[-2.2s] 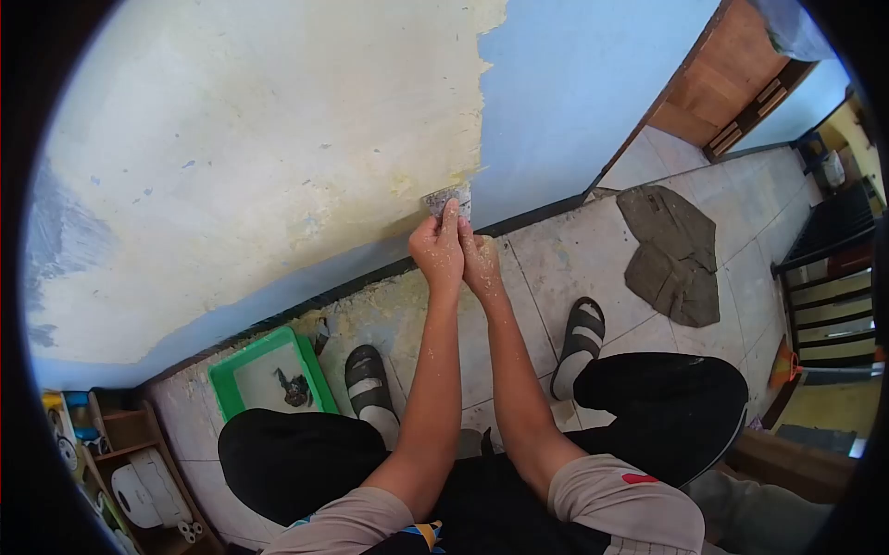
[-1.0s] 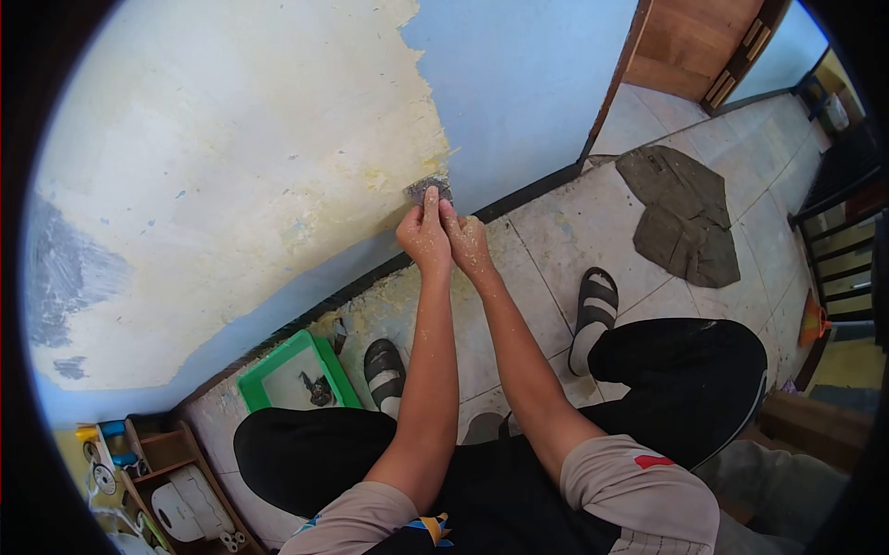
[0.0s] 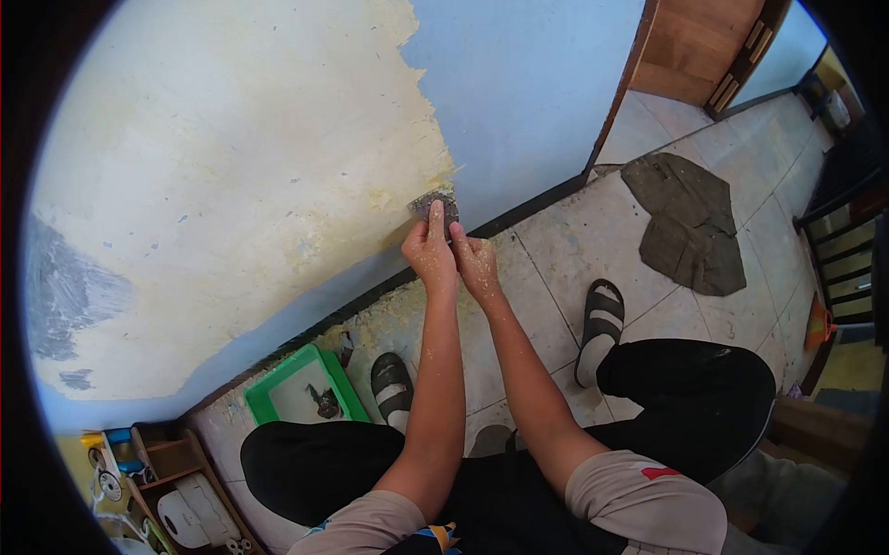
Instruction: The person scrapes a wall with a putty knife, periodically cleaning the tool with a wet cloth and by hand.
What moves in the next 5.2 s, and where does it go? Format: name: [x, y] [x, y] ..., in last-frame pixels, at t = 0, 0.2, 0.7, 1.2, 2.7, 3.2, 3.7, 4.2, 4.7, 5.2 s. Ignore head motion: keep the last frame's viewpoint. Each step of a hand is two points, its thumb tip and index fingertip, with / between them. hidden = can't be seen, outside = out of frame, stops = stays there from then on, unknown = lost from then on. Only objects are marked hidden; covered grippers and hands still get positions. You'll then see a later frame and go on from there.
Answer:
metal putty knife with wooden handle: [443, 215] [443, 215] [442, 212] [437, 198] [443, 212] stops
right hand: [454, 227]/[456, 262] [452, 227]/[453, 260] [454, 222]/[454, 259] [447, 208]/[452, 243] [453, 224]/[449, 255] stops

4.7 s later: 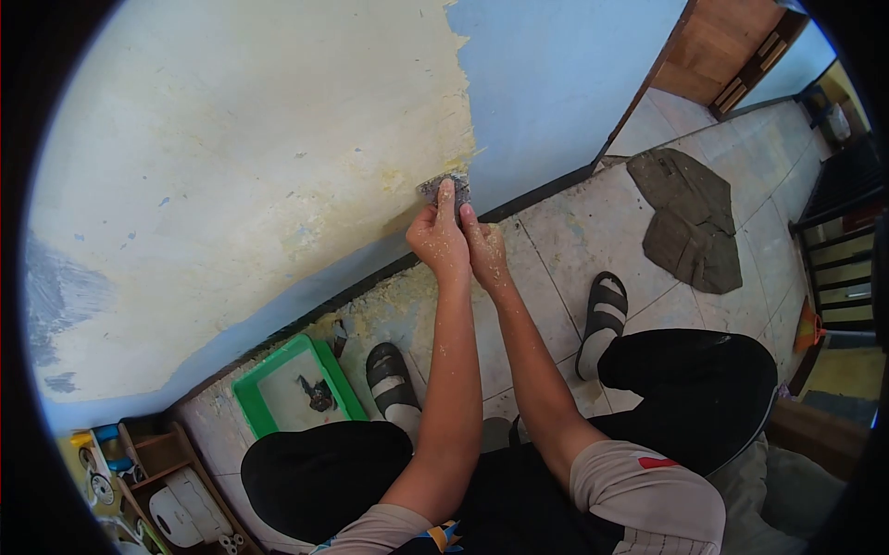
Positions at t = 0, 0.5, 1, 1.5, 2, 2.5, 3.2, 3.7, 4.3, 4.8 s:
metal putty knife with wooden handle: [453, 196] [456, 195] [459, 174] [455, 198] [456, 194] [446, 170] [451, 180] [449, 224] [422, 245] [414, 289]
left hand: [444, 186]/[454, 203] [445, 186]/[455, 208] [454, 167]/[458, 204] [448, 190]/[454, 220] [450, 185]/[453, 219] [437, 166]/[449, 191] [441, 166]/[452, 187] [438, 226]/[446, 226] [433, 254]/[446, 256] [440, 293]/[440, 300]
right hand: [465, 207]/[462, 247] [468, 205]/[457, 245] [477, 181]/[463, 220] [466, 208]/[455, 249] [469, 202]/[453, 239] [459, 180]/[462, 228] [462, 184]/[458, 225] [475, 210]/[473, 248] [434, 245]/[459, 271] [299, 401]/[314, 387]

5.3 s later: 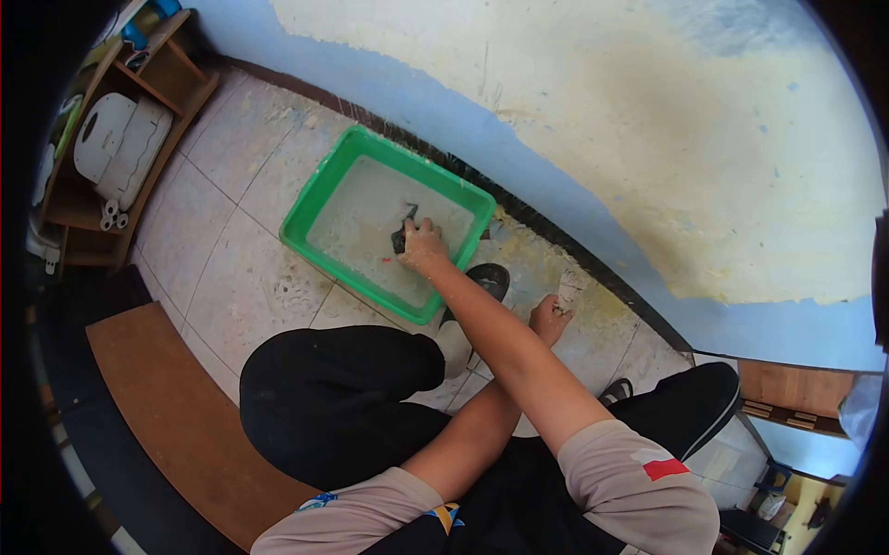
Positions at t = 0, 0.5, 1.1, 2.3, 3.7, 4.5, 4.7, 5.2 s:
metal putty knife with wooden handle: [565, 298] [575, 308] [563, 304] [568, 305] [589, 285] [631, 332] [642, 323] [611, 313]
dark gray and orange wet cloth: [406, 236] [398, 248] [386, 239] [404, 245] [604, 258] [642, 286] [641, 290] [676, 299]
left hand: [571, 311]/[557, 305] [577, 322]/[565, 316] [571, 311]/[561, 319] [574, 319]/[562, 326] [602, 303]/[596, 296] [619, 359]/[605, 346] [636, 332]/[619, 347] [600, 299]/[610, 339]
right hand: [404, 256]/[411, 225] [384, 246]/[389, 235] [396, 207]/[373, 219] [392, 211]/[399, 220] [595, 259]/[606, 251] [675, 268]/[658, 273] [679, 280]/[660, 284] [727, 283]/[708, 292]

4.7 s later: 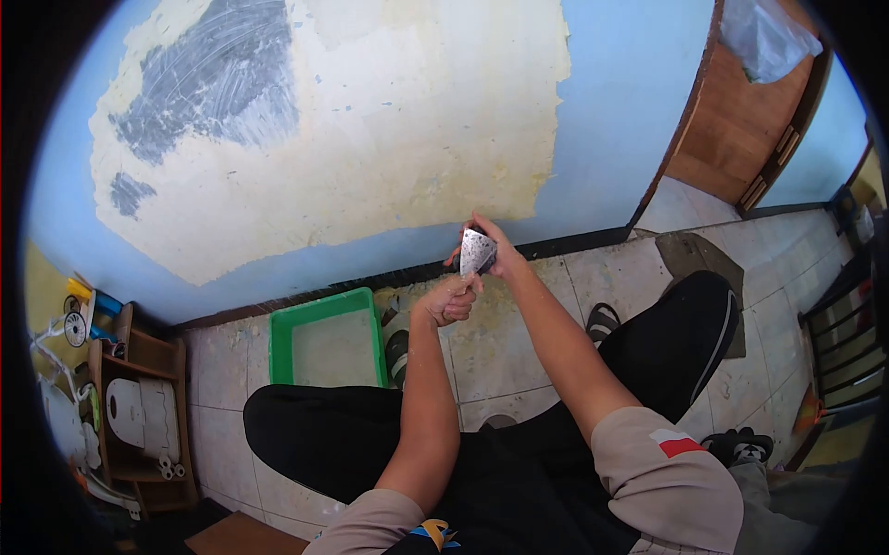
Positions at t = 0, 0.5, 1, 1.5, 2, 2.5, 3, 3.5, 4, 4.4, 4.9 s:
metal putty knife with wooden handle: [472, 262] [467, 279] [488, 298] [473, 298] [461, 279] [477, 261] [502, 241] [526, 242] [529, 238] [537, 242] [547, 243]
dark gray and orange wet cloth: [475, 244] [479, 223] [340, 322] [350, 364] stops
left hand: [472, 271]/[479, 292] [449, 278]/[487, 293] [488, 300]/[501, 317] [479, 298]/[496, 310] [447, 274]/[478, 290] [466, 259]/[491, 279] [511, 262]/[512, 266] [542, 271]/[535, 256] [541, 260]/[535, 253] [549, 265]/[541, 256] [538, 247]/[530, 240]
right hand: [477, 210]/[468, 228] [488, 172]/[470, 195] [308, 297]/[315, 305] [343, 348]/[340, 338] [463, 242]/[470, 232] [480, 242]/[480, 257] [503, 238]/[513, 219] [523, 253]/[532, 226] [526, 241]/[532, 220] [540, 254]/[539, 252] [546, 255]/[549, 253]

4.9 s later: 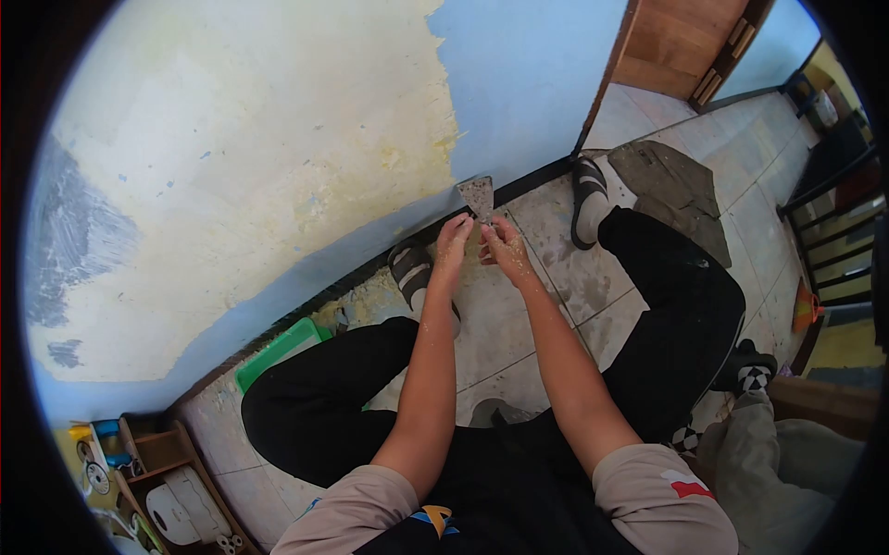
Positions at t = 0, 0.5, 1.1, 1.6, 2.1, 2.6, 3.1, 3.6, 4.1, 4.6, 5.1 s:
metal putty knife with wooden handle: [481, 210] [528, 161] [502, 197] [464, 205] [467, 210] [466, 209] [466, 207] [464, 205] [467, 206] [471, 205] [465, 199]
left hand: [469, 221]/[460, 211] [386, 246]/[380, 208] [430, 251]/[433, 237] [460, 197]/[462, 206] [460, 201]/[459, 220] [459, 197]/[461, 215] [458, 197]/[459, 217] [459, 191]/[458, 210] [458, 192]/[465, 210] [462, 196]/[467, 215] [466, 188]/[467, 200]
right hand: [483, 228]/[486, 218] [545, 168]/[558, 165] [517, 210]/[527, 226] [470, 218]/[476, 237] [471, 221]/[476, 239] [469, 220]/[476, 234] [468, 216]/[477, 231] [465, 218]/[468, 233] [470, 216]/[482, 229] [475, 215]/[483, 231] [471, 213]/[473, 232]

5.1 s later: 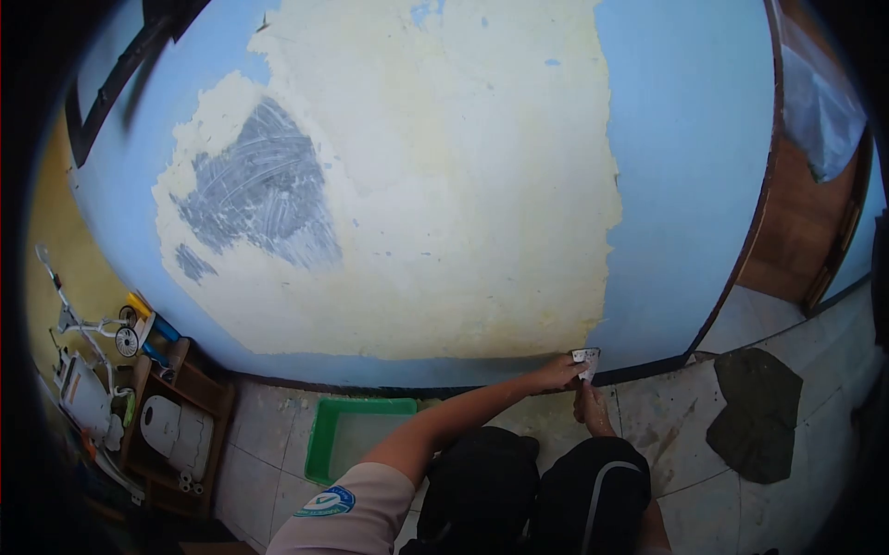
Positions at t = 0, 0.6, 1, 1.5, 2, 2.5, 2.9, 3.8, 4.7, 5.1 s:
left hand: [590, 361]/[587, 370] [582, 359]/[577, 363] [579, 360]/[576, 371] [583, 348]/[585, 358] [580, 359]/[580, 368] [581, 357]/[581, 375] [576, 360]/[576, 374] [573, 362]/[571, 379] [581, 362]/[582, 374] [582, 363]/[578, 381]

